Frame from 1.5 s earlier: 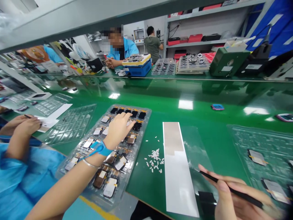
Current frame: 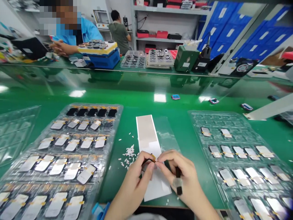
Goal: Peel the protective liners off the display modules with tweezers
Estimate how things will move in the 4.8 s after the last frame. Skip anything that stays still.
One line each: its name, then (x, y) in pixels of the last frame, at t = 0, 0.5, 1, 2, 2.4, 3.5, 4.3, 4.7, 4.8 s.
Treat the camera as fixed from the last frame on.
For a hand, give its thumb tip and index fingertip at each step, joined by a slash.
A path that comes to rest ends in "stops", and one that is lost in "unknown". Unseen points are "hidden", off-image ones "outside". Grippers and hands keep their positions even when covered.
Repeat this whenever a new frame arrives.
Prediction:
black tweezers with taped handle: (178, 177) (169, 164) (163, 149) (164, 151) (165, 151) (162, 194) (173, 160) stops
small display module with orange flex cable: (148, 163) (142, 164) (140, 163) (141, 161) (141, 161) (143, 164) (146, 168) stops
left hand: (153, 162)/(155, 166) (149, 162)/(151, 165) (142, 160)/(143, 161) (143, 157)/(143, 160) (143, 157)/(144, 161) (145, 155)/(146, 160) (152, 167)/(150, 169) (151, 165)/(152, 164) (151, 165)/(151, 165)
right hand: (159, 162)/(158, 163) (158, 152)/(154, 156) (144, 155)/(149, 159) (144, 157)/(149, 163) (145, 157)/(149, 163) (158, 172)/(150, 169) (153, 167)/(154, 169) (153, 164)/(154, 168) (152, 164)/(154, 168)

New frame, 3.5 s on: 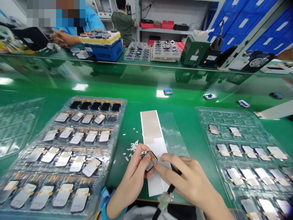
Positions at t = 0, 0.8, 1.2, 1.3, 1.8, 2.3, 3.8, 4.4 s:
black tweezers with taped handle: (169, 192) (180, 157) (180, 156) (180, 156) (179, 156) (179, 153) (171, 133) (197, 160)
small display module with orange flex cable: (149, 160) (150, 163) (150, 161) (150, 161) (150, 161) (151, 160) (157, 158) (154, 155)
left hand: (151, 151)/(151, 156) (158, 164)/(156, 165) (157, 161)/(157, 161) (157, 161)/(157, 161) (155, 161)/(155, 161) (157, 161)/(157, 160) (154, 159)/(161, 155) (155, 147)/(156, 149)
right hand: (165, 169)/(155, 165) (159, 164)/(160, 166) (158, 160)/(160, 164) (158, 161)/(159, 164) (157, 161)/(160, 164) (158, 161)/(161, 163) (160, 134)/(163, 136) (182, 156)/(184, 157)

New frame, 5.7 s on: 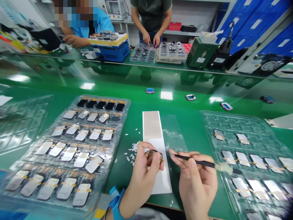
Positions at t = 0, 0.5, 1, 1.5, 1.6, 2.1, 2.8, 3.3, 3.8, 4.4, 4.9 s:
black tweezers with taped handle: (204, 163) (209, 163) (207, 164) (203, 164) (203, 163) (205, 163) (176, 186) (165, 177) (160, 146) (175, 148) (174, 151)
small display module with orange flex cable: (155, 157) (131, 133) (117, 119) stops
small display module with orange flex cable: (82, 103) (82, 103) (82, 103) (83, 103) (84, 103) (82, 103) (153, 167) (151, 161) (159, 184) (148, 162) (147, 161)
left hand: (161, 153)/(154, 155) (111, 134)/(108, 134) (120, 112)/(118, 116) (89, 102)/(85, 99) (88, 102)/(84, 99) (88, 97)/(84, 94) (159, 161)/(162, 166) (155, 156)/(159, 158) (166, 183)/(166, 184) (149, 156)/(147, 158) (149, 158)/(149, 157)
right hand: (189, 158)/(191, 159) (193, 158)/(198, 159) (188, 156)/(192, 159) (186, 157)/(192, 160) (186, 157)/(192, 159) (186, 157)/(190, 158) (167, 164)/(161, 164) (166, 158)/(157, 155) (153, 145)/(152, 149) (152, 156)/(155, 160) (151, 155)/(153, 160)

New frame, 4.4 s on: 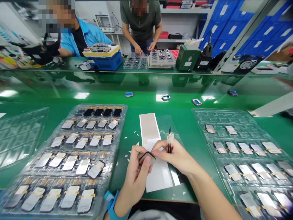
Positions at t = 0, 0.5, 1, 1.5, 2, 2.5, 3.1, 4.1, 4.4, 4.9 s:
black tweezers with taped handle: (170, 144) (170, 146) (170, 146) (172, 130) (162, 133) (184, 136) (185, 151) (193, 153) (191, 156) (186, 156)
small display module with orange flex cable: (147, 159) (146, 158) (146, 158) (151, 158) (151, 157) (140, 149) (149, 150) (137, 167) (100, 132) (78, 111)
left hand: (148, 154)/(146, 156) (147, 156)/(148, 156) (149, 154)/(147, 155) (151, 160)/(154, 160) (152, 158)/(157, 150) (145, 149)/(147, 151) (149, 144)/(149, 147) (142, 165)/(141, 167) (82, 132)/(84, 133) (81, 109)/(78, 106)
right hand: (150, 153)/(153, 157) (149, 152)/(152, 158) (151, 151)/(153, 157) (165, 129)/(161, 137) (151, 133)/(156, 135) (168, 135)/(171, 136) (170, 147)/(173, 149) (178, 148)/(182, 151) (177, 150)/(182, 154) (170, 151)/(176, 154)

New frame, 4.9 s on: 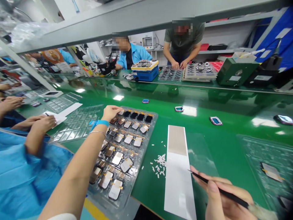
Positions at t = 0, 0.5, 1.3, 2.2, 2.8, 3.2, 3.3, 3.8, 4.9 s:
black tweezers with taped handle: (231, 196) (230, 197) (234, 197) outside (193, 198) (195, 168) (196, 168) (201, 170) (198, 172)
small display module with orange flex cable: (127, 114) (127, 114) (128, 114) (176, 187) (177, 176) (167, 167) (169, 168) (174, 172) (175, 173)
left hand: (123, 110)/(120, 107) (125, 117)/(124, 112) (128, 113)/(126, 110) (179, 185)/(181, 184) (181, 172)/(185, 176) (169, 160)/(168, 162) (171, 163)/(170, 164) (177, 170)/(175, 171) (175, 168)/(174, 172)
right hand: (206, 180)/(215, 187) (205, 180)/(213, 187) (207, 180)/(212, 185) (189, 188)/(184, 185) (191, 172)/(184, 171) (185, 164)/(182, 167) (184, 163)/(181, 165) (180, 169)/(180, 177) (179, 169)/(184, 179)

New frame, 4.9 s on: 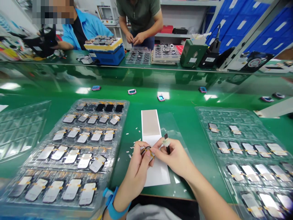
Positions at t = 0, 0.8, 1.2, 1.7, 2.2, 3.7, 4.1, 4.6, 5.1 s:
black tweezers with taped handle: (167, 145) (183, 128) (177, 128) (177, 128) (202, 137) (195, 149) (198, 148) (198, 149) (192, 148)
small display module with orange flex cable: (147, 153) (154, 152) (161, 148) (161, 148) (153, 142) (156, 147) (152, 149) (75, 102) hidden
left hand: (148, 149)/(149, 152) (155, 153)/(158, 152) (159, 149)/(164, 143) (158, 149)/(164, 146) (157, 140)/(158, 142) (154, 141)/(155, 145) (159, 147)/(153, 152) (80, 97)/(79, 101) (93, 103)/(89, 100)
right hand: (151, 149)/(156, 156) (178, 123)/(169, 132) (165, 127)/(168, 128) (165, 127)/(169, 128) (186, 132)/(190, 133) (177, 146)/(182, 147) (183, 143)/(188, 144) (181, 144)/(187, 147) (176, 144)/(182, 146)

